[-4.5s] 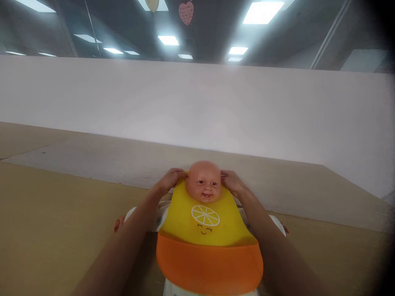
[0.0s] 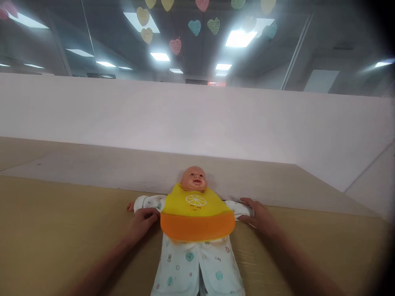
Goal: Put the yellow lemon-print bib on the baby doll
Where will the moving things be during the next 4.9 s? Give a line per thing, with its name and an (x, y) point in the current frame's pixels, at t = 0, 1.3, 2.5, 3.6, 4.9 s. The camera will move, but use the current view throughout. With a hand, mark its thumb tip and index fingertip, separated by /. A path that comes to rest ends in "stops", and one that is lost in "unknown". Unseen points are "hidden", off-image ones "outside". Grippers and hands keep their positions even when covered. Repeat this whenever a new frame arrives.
left hand: (158, 216)/(160, 221) (163, 231)/(171, 231) (163, 230)/(172, 226) stops

